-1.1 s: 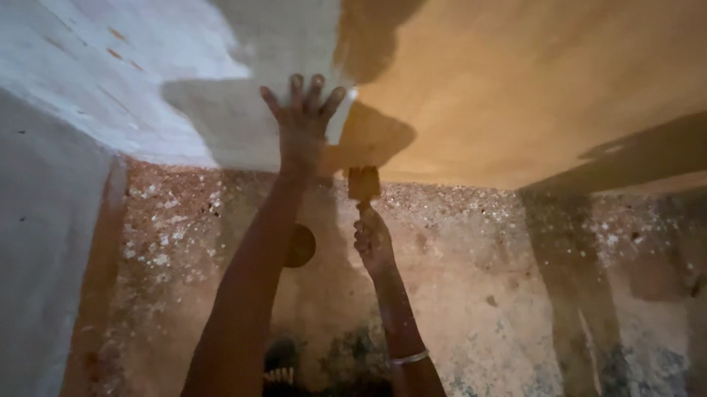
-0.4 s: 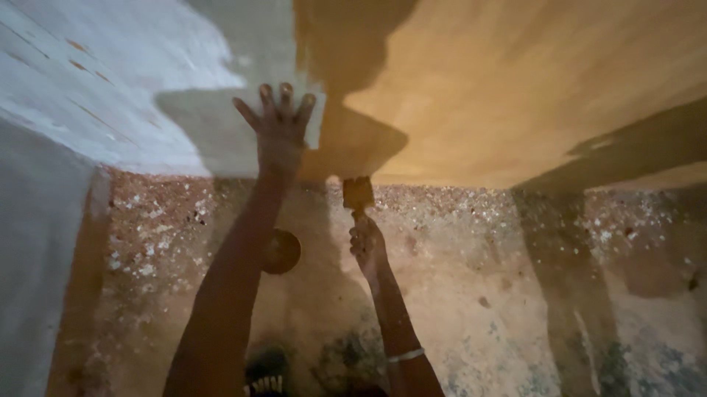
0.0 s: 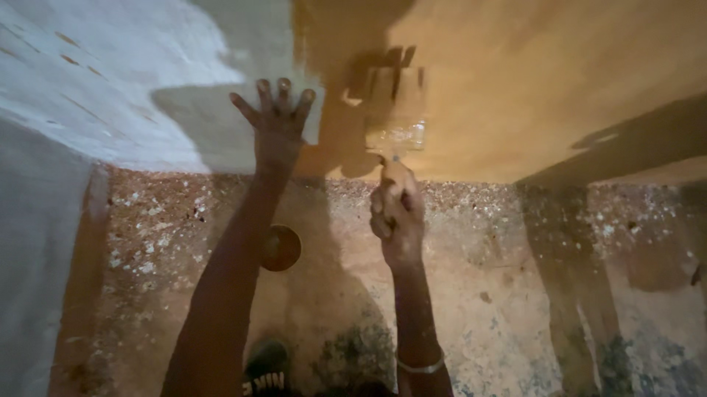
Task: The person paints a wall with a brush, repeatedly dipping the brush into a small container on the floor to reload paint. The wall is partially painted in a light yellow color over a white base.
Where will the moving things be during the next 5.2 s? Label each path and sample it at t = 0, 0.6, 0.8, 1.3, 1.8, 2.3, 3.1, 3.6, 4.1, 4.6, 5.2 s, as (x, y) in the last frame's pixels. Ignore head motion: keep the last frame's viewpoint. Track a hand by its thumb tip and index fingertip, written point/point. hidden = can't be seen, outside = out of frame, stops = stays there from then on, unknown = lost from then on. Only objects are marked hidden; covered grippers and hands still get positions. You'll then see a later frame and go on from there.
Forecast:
wide paintbrush coated in yellow paint: (394, 132) (364, 143) (362, 128) (350, 147) (335, 194) (361, 125) (358, 136) (384, 138) (374, 170) (376, 199) (394, 169)
left hand: (280, 111)/(308, 91) (286, 118)/(312, 91) (290, 119)/(310, 92) (293, 114)/(311, 96) (288, 114)/(311, 96) (284, 114)/(314, 96) (287, 114)/(314, 96) (286, 119)/(310, 95) (318, 142)/(327, 111) (345, 164)/(362, 133) (343, 172)/(367, 135)
right hand: (389, 187)/(386, 166) (370, 192)/(361, 179) (368, 184)/(355, 166) (356, 194)/(349, 181) (338, 211)/(333, 206) (360, 182)/(353, 163) (359, 187)/(353, 172) (385, 200)/(377, 180) (386, 206)/(376, 199) (383, 212)/(369, 207) (404, 201)/(392, 194)

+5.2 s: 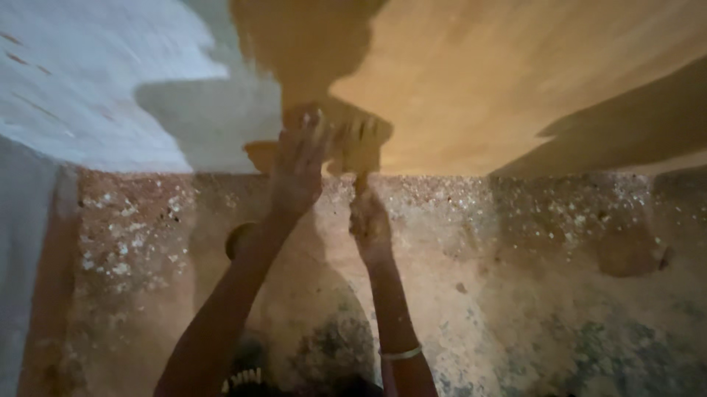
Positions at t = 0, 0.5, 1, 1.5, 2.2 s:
wide paintbrush coated in yellow paint: (359, 160) (368, 99) (310, 140) (306, 185) (317, 178)
left hand: (307, 164)/(326, 126) (277, 162)/(305, 121) (263, 160)/(273, 114) (258, 162)/(270, 118) (250, 120)/(270, 98)
right hand: (369, 191)/(359, 185) (363, 167)/(355, 152) (322, 184)/(315, 178) (311, 204)/(306, 201) (330, 207)/(319, 196)

